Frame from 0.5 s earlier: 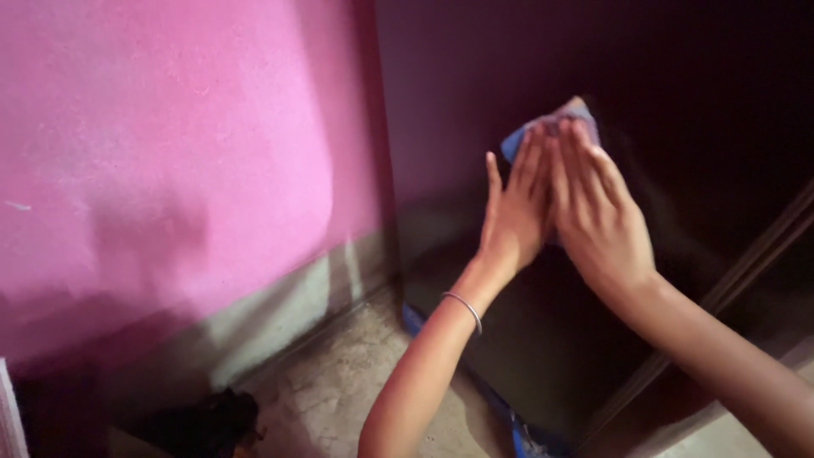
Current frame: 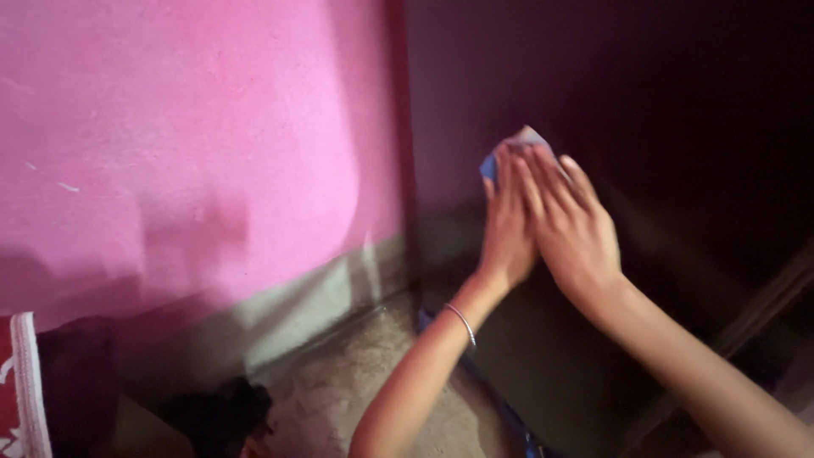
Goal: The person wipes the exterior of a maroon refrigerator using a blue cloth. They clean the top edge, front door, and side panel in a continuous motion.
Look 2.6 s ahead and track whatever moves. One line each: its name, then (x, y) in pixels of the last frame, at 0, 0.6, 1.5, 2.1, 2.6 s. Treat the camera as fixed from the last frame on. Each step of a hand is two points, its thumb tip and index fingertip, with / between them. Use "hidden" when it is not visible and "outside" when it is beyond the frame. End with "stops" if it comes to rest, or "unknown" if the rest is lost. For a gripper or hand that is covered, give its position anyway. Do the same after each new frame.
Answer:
blue and lilac cleaning cloth: (521, 163) (591, 183) (628, 116) (666, 257) (705, 134)
left hand: (544, 199)/(517, 148) (611, 226)/(584, 168) (501, 160)/(512, 136) (465, 166)/(482, 158) (457, 169)/(474, 159)
right hand: (540, 213)/(519, 154) (617, 260)/(591, 197) (545, 182)/(557, 108) (649, 292)/(608, 239) (683, 159)/(703, 74)

